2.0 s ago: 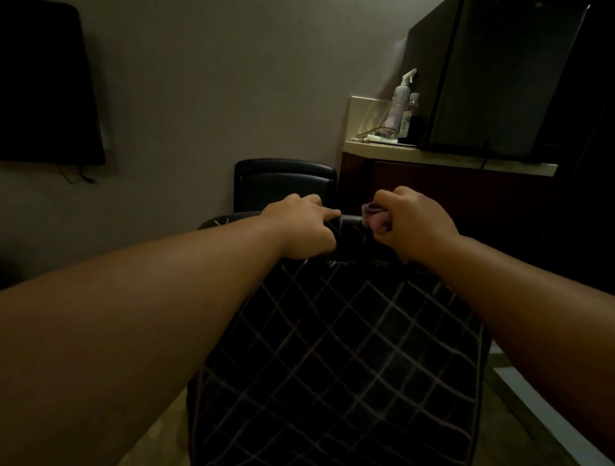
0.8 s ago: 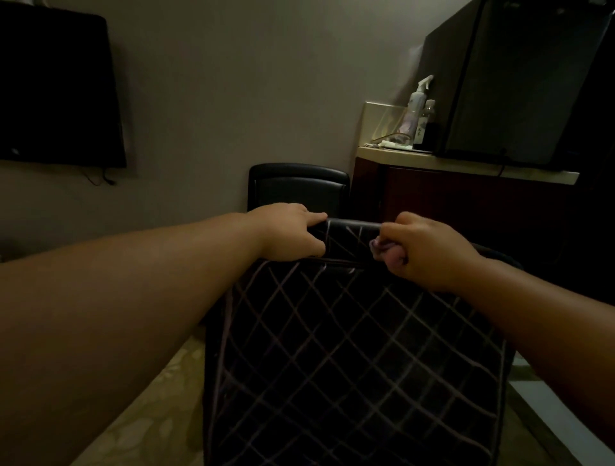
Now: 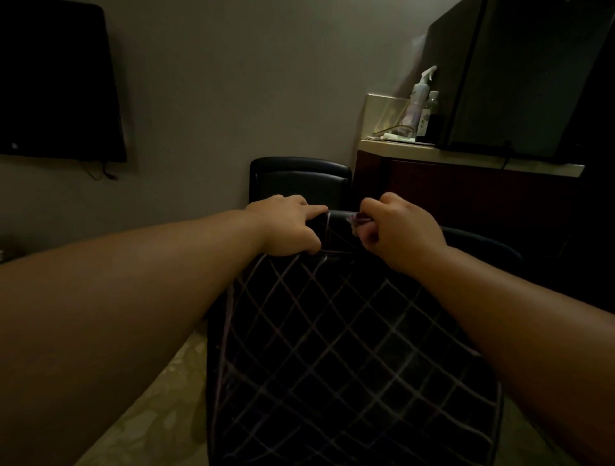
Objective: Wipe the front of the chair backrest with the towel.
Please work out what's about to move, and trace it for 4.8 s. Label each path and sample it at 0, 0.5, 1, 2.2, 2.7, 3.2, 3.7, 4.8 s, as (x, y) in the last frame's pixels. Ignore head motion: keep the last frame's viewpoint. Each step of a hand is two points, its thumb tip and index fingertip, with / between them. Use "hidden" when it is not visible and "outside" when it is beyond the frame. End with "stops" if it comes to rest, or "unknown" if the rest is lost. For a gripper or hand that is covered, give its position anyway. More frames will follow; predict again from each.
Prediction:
pink towel: (363, 228) (362, 225) (387, 227) (341, 230) (340, 212) (334, 219) (323, 228) (325, 234)
left hand: (314, 243)/(329, 202) (316, 242)/(331, 202) (315, 243)/(333, 202) (287, 231)/(302, 204) (305, 209)/(296, 208) (302, 208)/(299, 205) (300, 205)/(282, 211) (296, 187)/(288, 201)
right hand: (363, 224)/(363, 220) (358, 222)/(358, 219) (387, 229)/(387, 228) (341, 225)/(340, 220) (337, 214)/(341, 210) (332, 216)/(334, 216) (322, 222)/(320, 218) (323, 230)/(325, 226)

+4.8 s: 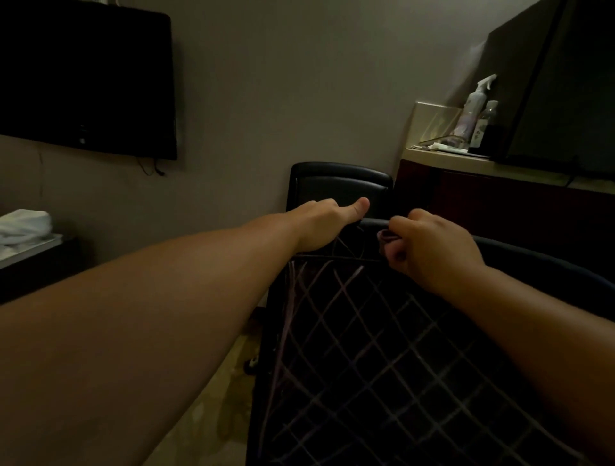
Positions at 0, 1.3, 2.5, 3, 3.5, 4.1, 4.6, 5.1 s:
pink towel: (390, 246) (382, 244) (368, 258) (349, 246) (342, 226) (344, 228) (345, 251) (341, 251)
left hand: (372, 196)/(348, 209) (323, 177)/(328, 222) (324, 187)/(327, 218) (325, 191)/(326, 220) (321, 189)/(323, 216) (289, 182)/(317, 212) (271, 213)/(307, 230) (269, 214)/(306, 229)
right hand: (389, 242)/(390, 238) (381, 244)/(381, 246) (367, 256)/(359, 252) (346, 243)/(341, 238) (339, 220)/(338, 218) (337, 226)/(338, 217) (344, 244)/(331, 243) (341, 248)/(329, 246)

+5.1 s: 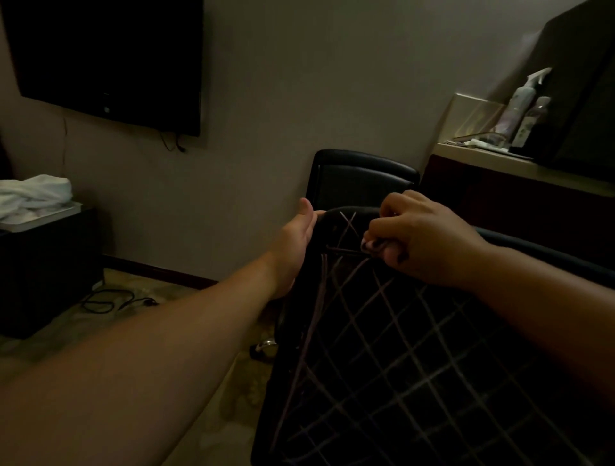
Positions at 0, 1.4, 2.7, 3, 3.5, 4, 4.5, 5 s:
pink towel: (381, 248) (342, 213) (434, 240) outside outside outside outside outside
left hand: (303, 199)/(341, 220) (305, 195)/(344, 211) (355, 193)/(352, 198) (485, 247)/(469, 216) (601, 322)/(591, 274) (569, 318)/(579, 275) (567, 318)/(582, 275) (560, 316)/(579, 273)
right hand: (383, 244)/(367, 240) (337, 204)/(331, 207) (432, 238)/(426, 227) outside outside outside outside outside

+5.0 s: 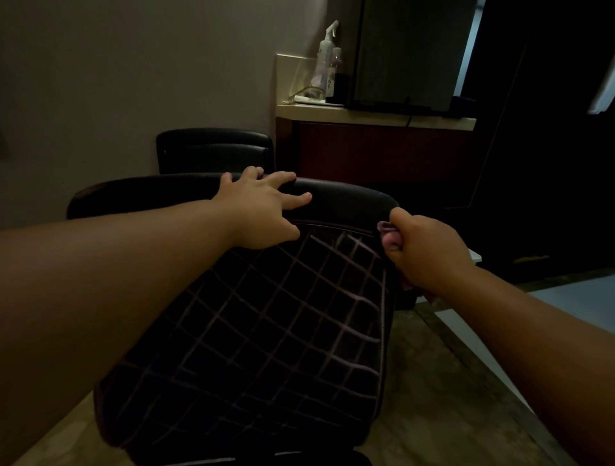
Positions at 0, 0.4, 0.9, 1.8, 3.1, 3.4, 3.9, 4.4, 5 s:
pink towel: (390, 237) (382, 234) (381, 231) (371, 230) (377, 232) (343, 226) (346, 224) (335, 222) (335, 220)
left hand: (299, 227)/(313, 189) (299, 227)/(313, 190) (299, 228)/(312, 189) (269, 239)/(288, 195) (272, 239)/(290, 195) (270, 242)/(288, 195) (270, 240)/(288, 196) (271, 242)/(288, 197) (227, 237)/(248, 187)
right hand: (386, 233)/(395, 236) (378, 231)/(388, 234) (378, 229)/(386, 233) (367, 229)/(375, 229) (375, 235)/(382, 234) (341, 226)/(348, 226) (343, 224)/(351, 225) (333, 221)/(338, 221) (334, 220)/(340, 219)

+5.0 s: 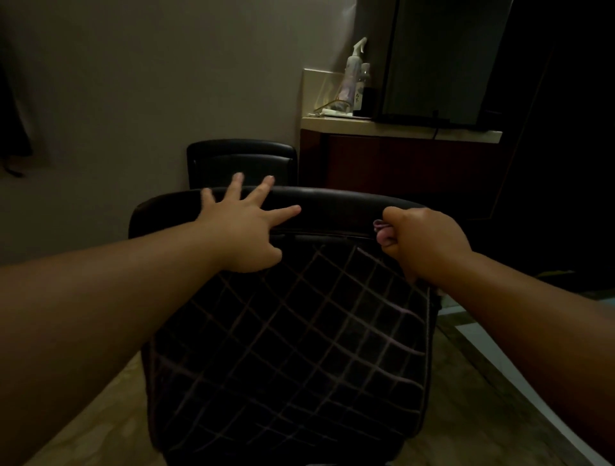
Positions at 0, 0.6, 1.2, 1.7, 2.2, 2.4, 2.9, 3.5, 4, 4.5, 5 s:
pink towel: (384, 233) (375, 232) (383, 231) (381, 232) (378, 228) (359, 225) (341, 224) (333, 225) (337, 225) (325, 221) (316, 222)
left hand: (280, 248)/(300, 201) (273, 256)/(290, 206) (276, 254)/(294, 206) (276, 256)/(293, 206) (279, 254)/(294, 206) (280, 254)/(293, 206) (280, 253)/(292, 205) (276, 254)/(291, 207) (230, 254)/(252, 206) (233, 252)/(255, 205) (236, 251)/(257, 204)
right hand: (382, 233)/(390, 233) (373, 230)/(382, 233) (378, 231)/(386, 231) (377, 234)/(385, 232) (372, 227)/(381, 231) (353, 224)/(363, 227) (337, 227)/(344, 225) (331, 232)/(335, 225) (334, 225)/(343, 226) (323, 232)/(326, 223) (316, 236)/(318, 224)

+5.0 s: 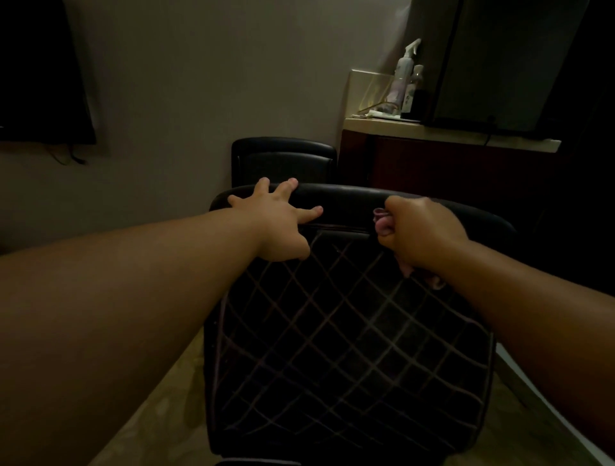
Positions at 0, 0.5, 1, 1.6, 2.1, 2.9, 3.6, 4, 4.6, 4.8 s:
pink towel: (383, 224) (378, 224) (361, 223) (347, 220) (372, 223) (337, 220) (328, 218) (313, 219) (316, 220) (310, 220)
left hand: (302, 247)/(323, 202) (301, 250)/(321, 202) (301, 250)/(320, 203) (296, 249)/(320, 205) (257, 252)/(287, 204) (264, 243)/(281, 200) (248, 241)/(269, 202) (251, 240)/(269, 210) (239, 224)/(253, 199) (235, 188)/(250, 203)
right hand: (381, 238)/(386, 226) (377, 223)/(378, 220) (362, 230)/(364, 224) (348, 232)/(348, 225) (369, 237)/(373, 227) (338, 226)/(343, 223) (326, 225)/(328, 220) (312, 225)/(314, 221) (315, 226)/(318, 221) (308, 225)/(312, 221)

